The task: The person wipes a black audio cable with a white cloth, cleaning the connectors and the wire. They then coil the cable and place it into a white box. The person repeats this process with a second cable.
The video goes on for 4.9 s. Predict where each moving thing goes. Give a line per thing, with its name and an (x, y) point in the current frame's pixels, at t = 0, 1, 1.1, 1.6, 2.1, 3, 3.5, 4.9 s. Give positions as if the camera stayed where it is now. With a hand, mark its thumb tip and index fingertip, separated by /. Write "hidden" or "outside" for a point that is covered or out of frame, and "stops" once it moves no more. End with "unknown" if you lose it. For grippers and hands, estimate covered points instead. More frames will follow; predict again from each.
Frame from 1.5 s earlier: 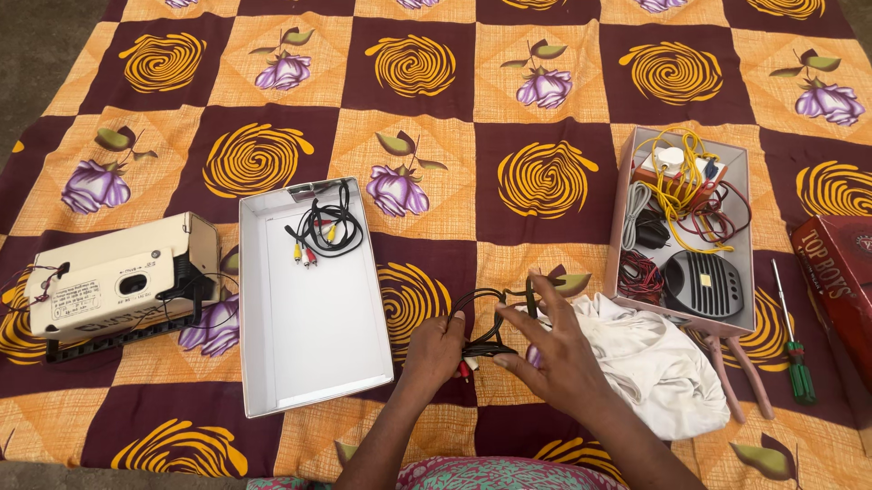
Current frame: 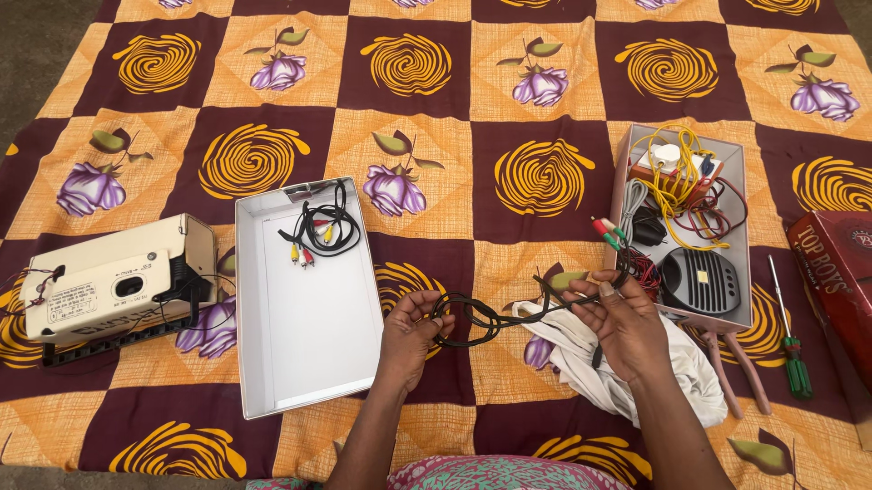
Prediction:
black audio cable with red, white and green plugs: (501, 320) (507, 378) (506, 381) (510, 383) (505, 384) (506, 375) (502, 377) (492, 371)
left hand: (440, 320)/(439, 298) (490, 284)/(496, 292) (489, 285)/(493, 294) (481, 283)/(480, 292) (489, 290)/(485, 286) (484, 294)/(478, 298) (478, 295)/(475, 299) (470, 293)/(477, 308)
right hand: (606, 285)/(595, 277) (521, 339)/(500, 331) (519, 341)/(498, 333) (524, 339)/(509, 331) (537, 339)/(523, 328) (534, 348)/(527, 341) (531, 350)/(522, 344) (510, 333)/(494, 334)

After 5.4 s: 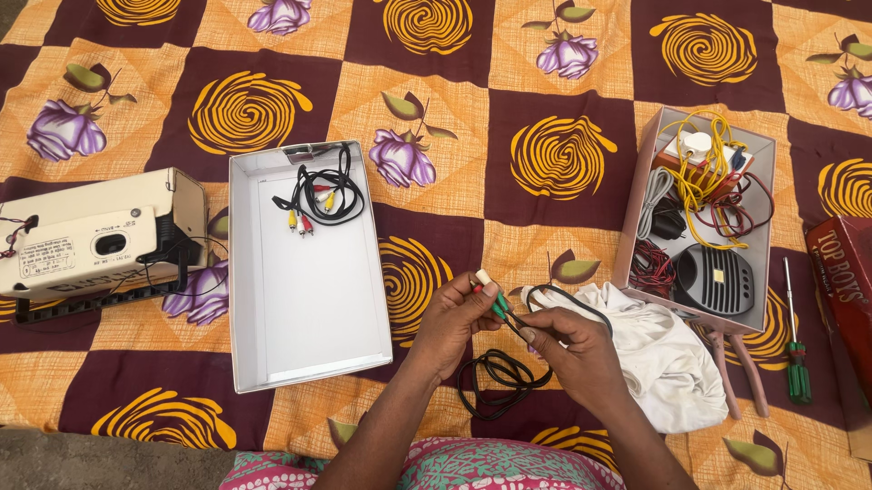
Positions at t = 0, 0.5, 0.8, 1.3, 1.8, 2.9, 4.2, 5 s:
left hand: (491, 286)/(497, 297) (495, 292)/(497, 276) (497, 293)/(496, 286) (491, 290)/(491, 295) (491, 289)/(492, 294) (516, 310)/(509, 283) (504, 302)/(503, 286) (512, 311)/(500, 294)
right hand: (526, 334)/(519, 322) (532, 330)/(531, 319) (536, 325)/(534, 317) (538, 328)/(536, 319) (539, 331)/(541, 320) (532, 340)/(526, 327) (524, 349)/(521, 334) (544, 317)/(539, 299)

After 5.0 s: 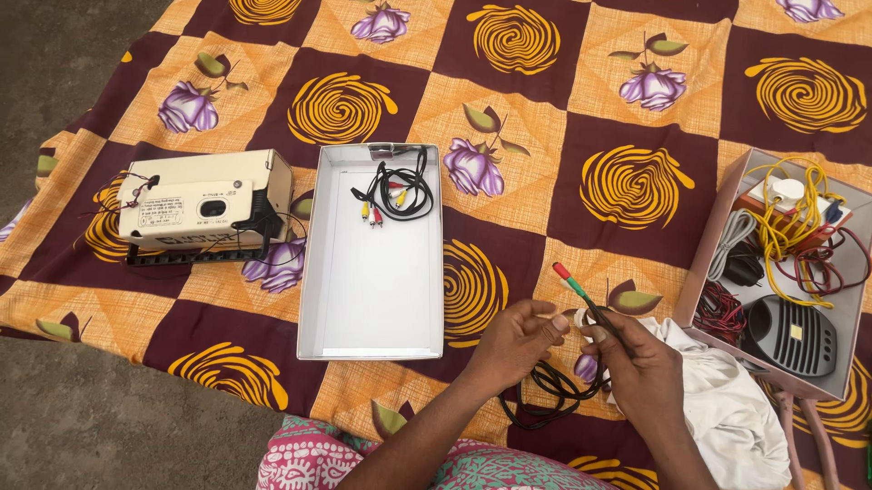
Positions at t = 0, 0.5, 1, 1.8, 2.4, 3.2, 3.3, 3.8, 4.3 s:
black audio cable with red, white and green plugs: (556, 381) (550, 373) (548, 368) (525, 361) (533, 356) (539, 357) (535, 358) (525, 342) (538, 344)
left hand: (563, 321)/(551, 303) (547, 303)/(557, 315) (555, 304)/(559, 300) (530, 300)/(539, 289) (534, 310)/(547, 307) (539, 312)/(551, 305) (534, 297)/(544, 286) (520, 260)/(521, 267) (539, 350)/(535, 318)
right hand: (594, 333)/(591, 314) (568, 347)/(566, 313) (555, 362)/(550, 341) (545, 389)/(542, 339) (571, 373)/(571, 354) (596, 358)/(600, 333) (617, 347)/(625, 321) (593, 331)/(596, 306) (563, 324)/(567, 314)

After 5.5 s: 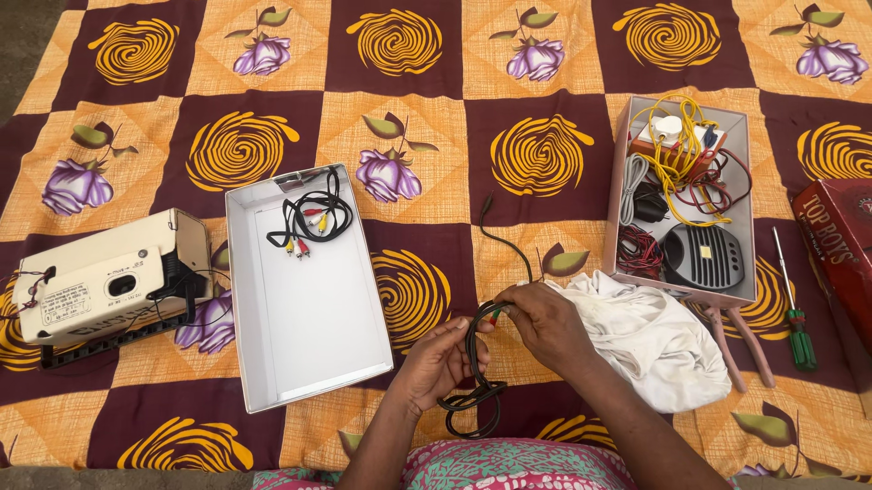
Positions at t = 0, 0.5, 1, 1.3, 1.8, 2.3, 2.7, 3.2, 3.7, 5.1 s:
black audio cable with red, white and green plugs: (476, 359) (474, 342) (512, 326) (511, 317) (492, 318) (520, 298) (506, 297) (494, 294) (500, 306) (469, 293)
left hand: (462, 320)/(486, 331) (465, 305)/(471, 301) (494, 319)/(525, 340) (502, 327)/(499, 307) (471, 295)/(481, 287) (490, 267)/(499, 242) (426, 269)/(432, 250) (483, 287)/(484, 268) (479, 299)/(485, 301) (427, 273)/(429, 279)
right hand: (504, 308)/(500, 297) (578, 354)/(555, 321) (573, 275)/(522, 262) (535, 334)/(491, 303) (608, 343)/(569, 327) (504, 372)/(484, 345) (687, 298)/(677, 279) (640, 311)/(630, 296) (549, 275)/(557, 257) (617, 345)/(603, 332)

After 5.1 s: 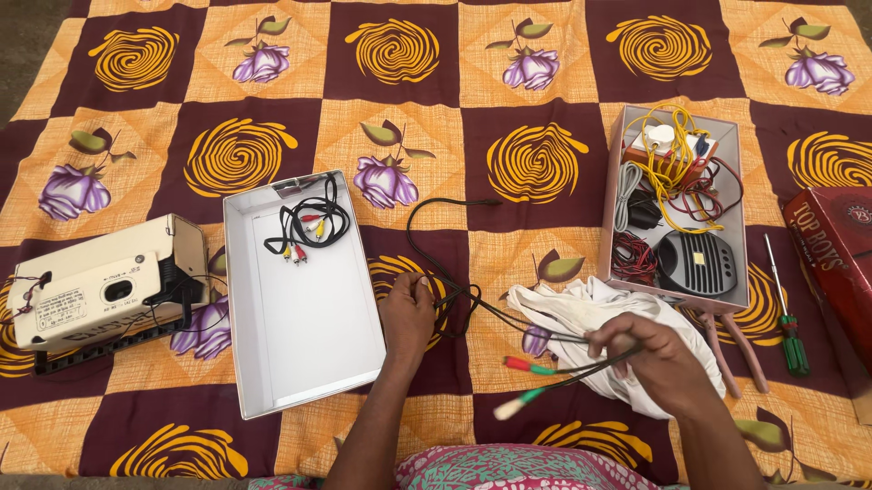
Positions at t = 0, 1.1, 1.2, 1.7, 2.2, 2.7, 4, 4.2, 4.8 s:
black audio cable with red, white and green plugs: (469, 297) (489, 311) (506, 321) (523, 292) (526, 313) (597, 282) (494, 239) stops
white cloth: (613, 335) (613, 335) (613, 335) (613, 335) (613, 335) (613, 335) (613, 335) (647, 335) (633, 329)
left hand: (427, 277)/(429, 282) (394, 271)/(404, 275) (404, 270)/(414, 273) (364, 251)/(374, 261) (270, 232)/(289, 233) (409, 304)/(419, 322) (462, 366)/(471, 354) (478, 367)/(475, 350) (520, 331)/(513, 330)
right hand: (615, 348)/(601, 336) (568, 321)/(564, 323) (618, 316)/(613, 320) (773, 294)/(744, 301) outside outside/(857, 197) (667, 344)/(702, 320) (674, 357)/(691, 350) (609, 353)/(606, 330)

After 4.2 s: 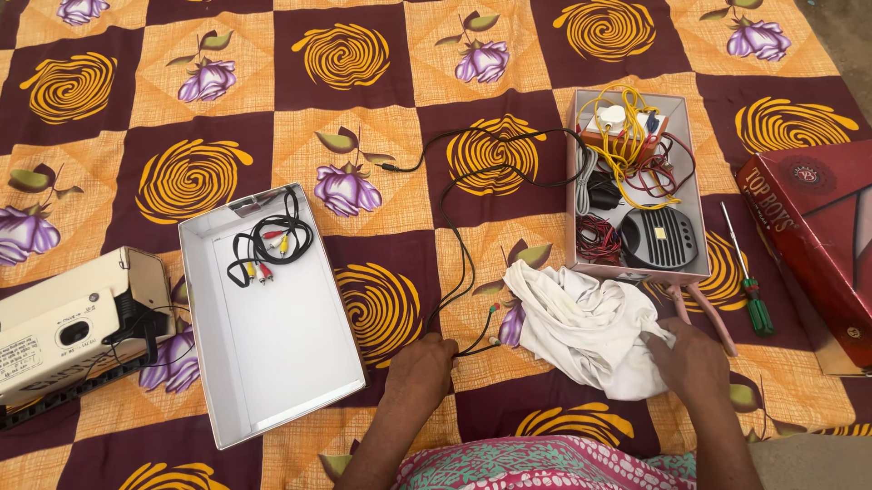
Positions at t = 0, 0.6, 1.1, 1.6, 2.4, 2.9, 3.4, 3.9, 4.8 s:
white cloth: (589, 327) (558, 326) (523, 336) stops
left hand: (455, 368)/(451, 351) (495, 327)/(489, 327) (504, 344)/(513, 335) (507, 336)/(503, 332) (507, 344)/(508, 323) (496, 331)/(499, 315) (505, 346)/(492, 309) (480, 324)/(482, 307) (491, 329)/(482, 318)
right hand: (646, 335)/(662, 326) (581, 340)/(576, 317) (514, 342)/(512, 313) (554, 313)/(542, 300) (518, 344)/(507, 332) (538, 326)/(528, 312) (515, 347)/(511, 333) (548, 317)/(537, 303) (507, 339)/(500, 340)

